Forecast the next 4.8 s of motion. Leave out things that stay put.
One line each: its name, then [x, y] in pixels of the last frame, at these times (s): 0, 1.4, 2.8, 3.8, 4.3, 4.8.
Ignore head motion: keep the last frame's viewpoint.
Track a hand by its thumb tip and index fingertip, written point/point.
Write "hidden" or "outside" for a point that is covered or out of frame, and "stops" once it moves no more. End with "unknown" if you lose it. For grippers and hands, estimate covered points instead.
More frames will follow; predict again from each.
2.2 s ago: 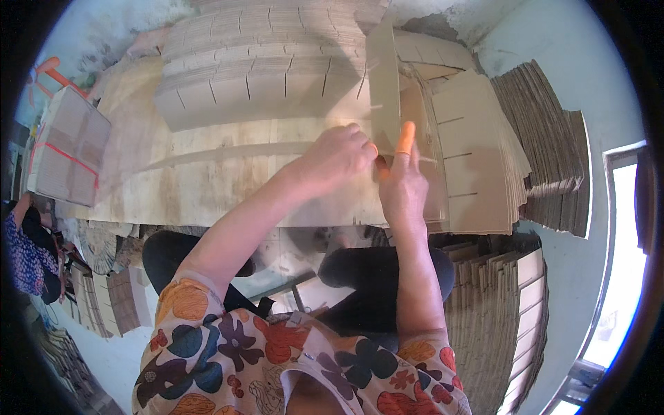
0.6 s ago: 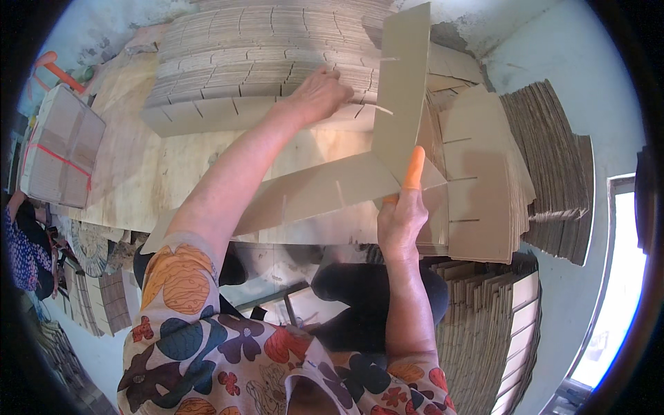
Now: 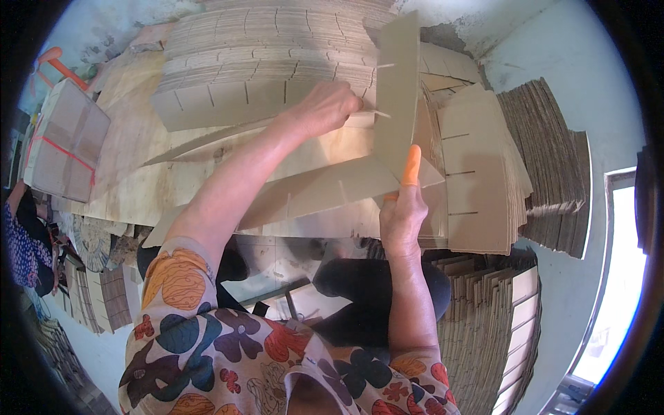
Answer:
short slotted cardboard strip: [397, 95] [394, 104] [369, 207] [357, 204] stops
long slotted cardboard strip: [306, 193] [305, 200] [264, 222] [268, 223] [233, 228] [246, 223]
long slotted cardboard strip: [259, 127] [306, 151] [245, 227] [195, 305] [195, 305] [176, 245]
long slotted cardboard strip: [259, 100] [261, 99] [262, 169] [198, 231] stops
short slotted cardboard strip: hidden hidden [482, 171] [489, 170] [358, 173] [345, 174]
left hand: [345, 108]/[344, 111] [346, 85]/[349, 83] [255, 160]/[252, 132] [243, 222]/[242, 205] [288, 220]/[288, 207] [281, 171]/[278, 161]
right hand: [401, 194]/[416, 149] [392, 210]/[404, 163] [400, 206]/[402, 183] [443, 188]/[462, 182] [399, 216]/[416, 175] [382, 214]/[391, 176]

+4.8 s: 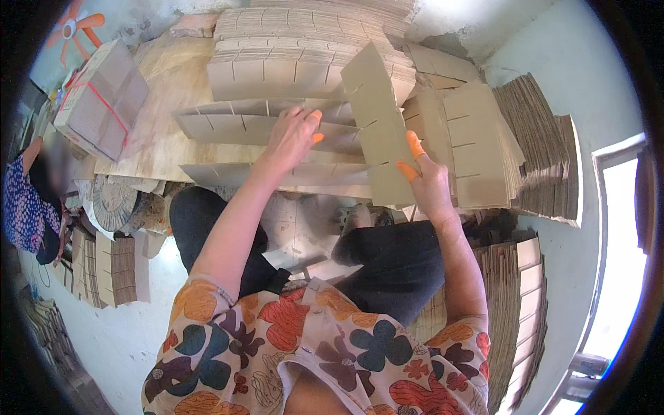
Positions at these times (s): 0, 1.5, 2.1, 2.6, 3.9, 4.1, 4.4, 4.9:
long slotted cardboard strip: [285, 174] [285, 174] [306, 180] [312, 180] [277, 178] [270, 176] [262, 175] [262, 176]
long slotted cardboard strip: [270, 130] [269, 142] stops
short slotted cardboard strip: [379, 124] [362, 136] [360, 153] [360, 153] [360, 153] [360, 153] hidden hidden
short slotted cardboard strip: [477, 145] [477, 145] [477, 145] [480, 143] [428, 128] [430, 115] [359, 125] [349, 123]
left hand: [321, 132]/[320, 123] [311, 133]/[317, 126] [308, 149]/[313, 126] [298, 168]/[302, 148] [306, 175]/[304, 158] [311, 177]/[309, 159] [313, 174]/[312, 171] [311, 172]/[309, 174]
right hand: [404, 166]/[411, 133] [391, 163]/[386, 136] [457, 157]/[464, 140] [482, 166]/[499, 164] [459, 150]/[458, 148] [458, 146]/[461, 137] [392, 152]/[404, 149] [376, 139]/[384, 124]

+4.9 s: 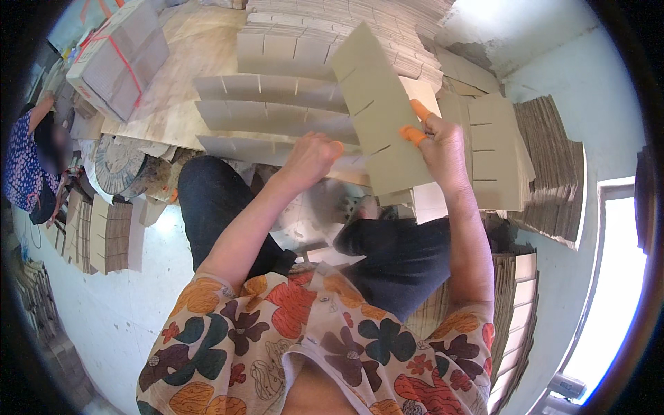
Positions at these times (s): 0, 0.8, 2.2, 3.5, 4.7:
long slotted cardboard strip: [280, 153] [280, 152] [306, 160] hidden [296, 153]
short slotted cardboard strip: [382, 112] [350, 121] [350, 138] hidden [312, 121]
short slotted cardboard strip: [427, 140] [427, 140] [426, 148] [314, 117] hidden
left hand: [332, 156]/[330, 158] [333, 153]/[332, 154] [329, 154]/[336, 134] [291, 152]/[292, 148] [307, 162]/[330, 128]
right hand: [406, 132]/[415, 119] [368, 143]/[376, 131] [441, 164]/[450, 161] [347, 123]/[360, 88] [439, 150]/[460, 142]

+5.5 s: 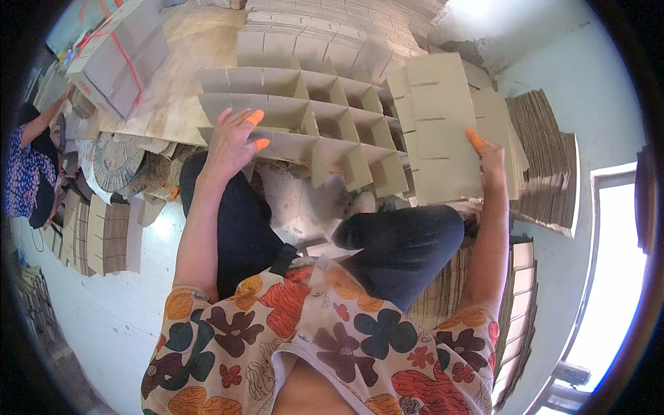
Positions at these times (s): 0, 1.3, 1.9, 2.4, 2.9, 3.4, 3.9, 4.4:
long slotted cardboard strip: [296, 147] [248, 145] [248, 145] [248, 145] [248, 145] [248, 145] [235, 146] [228, 144]
short slotted cardboard strip: [443, 124] [352, 85] [295, 91] [282, 91] [273, 106] hidden hidden hidden
short slotted cardboard strip: [415, 130] [312, 91] [152, 148] [175, 143] [196, 134] [206, 118] [252, 82] [242, 88]
left hand: [260, 141]/[258, 113] [316, 104]/[322, 108] [149, 148]/[166, 125] [171, 131]/[191, 117] [187, 123]/[203, 117] [184, 123]/[191, 113] [219, 129]/[212, 113] [229, 136]/[228, 126]
right hand: [472, 133]/[469, 139] [399, 102]/[394, 104] [321, 90]/[331, 62] [302, 81]/[301, 60] [279, 101]/[281, 87] [247, 121]/[263, 83] [277, 104]/[283, 55] [259, 107]/[262, 84]

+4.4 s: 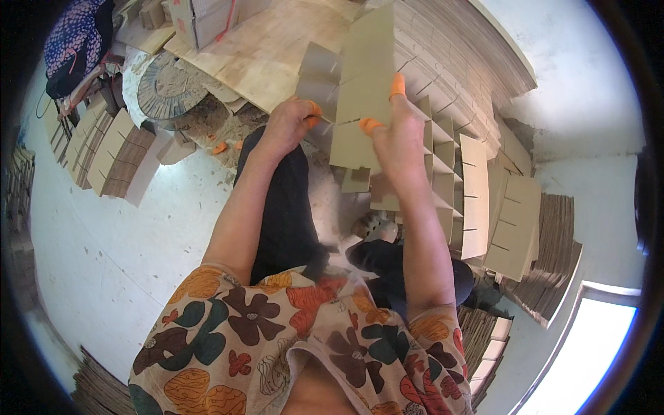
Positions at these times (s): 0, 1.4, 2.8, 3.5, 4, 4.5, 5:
long slotted cardboard strip: [324, 135] [359, 151] [403, 165] [400, 165] [352, 70] [245, 63] [263, 51]
short slotted cardboard strip: [365, 91] [342, 93] hidden hidden hidden hidden hidden
short slotted cardboard strip: [474, 195] [474, 195] [474, 195] [441, 188] [529, 176] [545, 160] [531, 156]
left hand: [313, 122]/[318, 113] [317, 124]/[321, 112] [363, 114]/[396, 102] [363, 113]/[367, 114] [235, 86]/[244, 69] [315, 80]/[308, 60] [462, 136]/[469, 127]
right hand: [374, 119]/[385, 99] [347, 120]/[350, 102] [441, 161]/[462, 142] [446, 210]/[436, 210] [521, 211]/[514, 203] [537, 190]/[548, 188] [513, 188]/[529, 187]

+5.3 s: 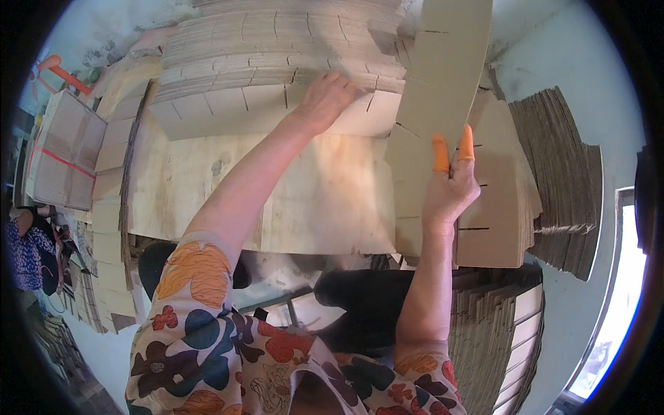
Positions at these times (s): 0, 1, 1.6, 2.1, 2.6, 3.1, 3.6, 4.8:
short slotted cardboard strip: [441, 78] [398, 92] [409, 91] [404, 94] [410, 118] [393, 119] [392, 124] [367, 177]
long slotted cardboard strip: [270, 109] [273, 159] [319, 185] [313, 189] [304, 205] [305, 211] [300, 219] [278, 249]
long slotted cardboard strip: hidden [266, 112] [266, 107] [280, 123] [308, 154] [304, 165] [295, 170] [272, 197]
long slotted cardboard strip: hidden hidden hidden [261, 102] [261, 102] [260, 103] [263, 107] [258, 150]
left hand: [344, 100]/[350, 93] [375, 171]/[377, 162] [336, 96]/[346, 86] [351, 108]/[357, 107] [366, 111]/[358, 85] [339, 88]/[344, 87] [349, 89]/[351, 90] [325, 137]/[325, 139]
right hand: [440, 144]/[467, 128] [404, 171]/[423, 137] [401, 184]/[433, 143] [403, 186]/[425, 140] [397, 211]/[424, 172] [385, 212]/[408, 174] [386, 219]/[404, 176] [381, 247]/[383, 206]

